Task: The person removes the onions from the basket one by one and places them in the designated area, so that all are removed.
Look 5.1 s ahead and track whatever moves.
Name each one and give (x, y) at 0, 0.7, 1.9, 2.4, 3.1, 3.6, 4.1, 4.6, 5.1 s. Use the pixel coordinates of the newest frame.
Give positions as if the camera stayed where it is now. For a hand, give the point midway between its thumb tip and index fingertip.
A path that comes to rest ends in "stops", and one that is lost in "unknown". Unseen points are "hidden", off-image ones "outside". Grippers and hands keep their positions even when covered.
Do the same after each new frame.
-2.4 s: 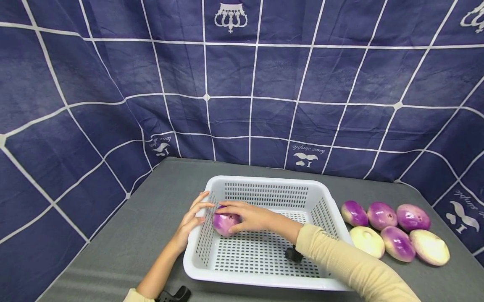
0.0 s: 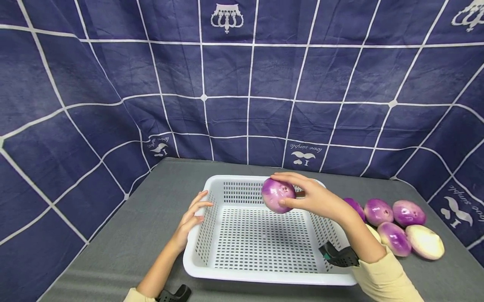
purple onion: (278, 195) (324, 193) (382, 241) (381, 258) (382, 272) stops
right hand: (274, 193) (323, 190) (385, 240) (384, 255) (382, 267) (386, 264) (388, 261) (388, 243) (377, 215)

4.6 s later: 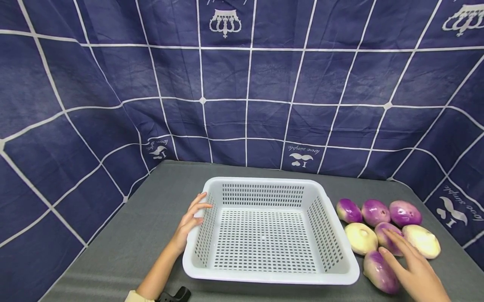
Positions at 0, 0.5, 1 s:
right hand: (385, 242) (374, 215) (362, 203)

